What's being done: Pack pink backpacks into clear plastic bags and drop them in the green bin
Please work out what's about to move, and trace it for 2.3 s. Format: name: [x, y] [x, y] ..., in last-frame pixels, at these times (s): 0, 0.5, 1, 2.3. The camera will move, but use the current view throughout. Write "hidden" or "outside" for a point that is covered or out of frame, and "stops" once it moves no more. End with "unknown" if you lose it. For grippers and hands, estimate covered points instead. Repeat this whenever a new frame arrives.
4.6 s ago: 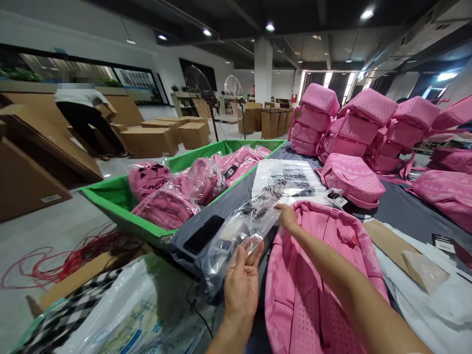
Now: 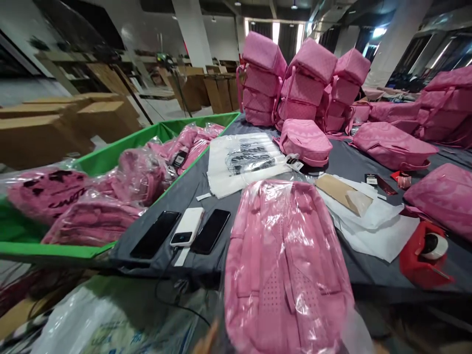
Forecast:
pink backpack: [284, 267] [283, 225] [282, 203] [292, 205]

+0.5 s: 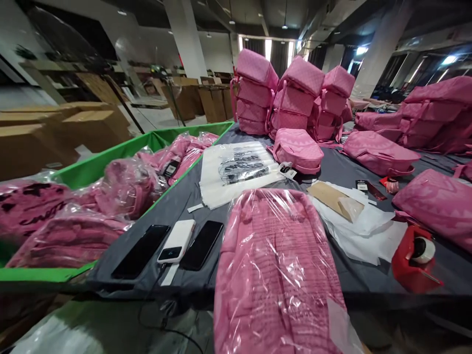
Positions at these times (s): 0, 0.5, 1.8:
pink backpack: [278, 237] [276, 204] [266, 206]

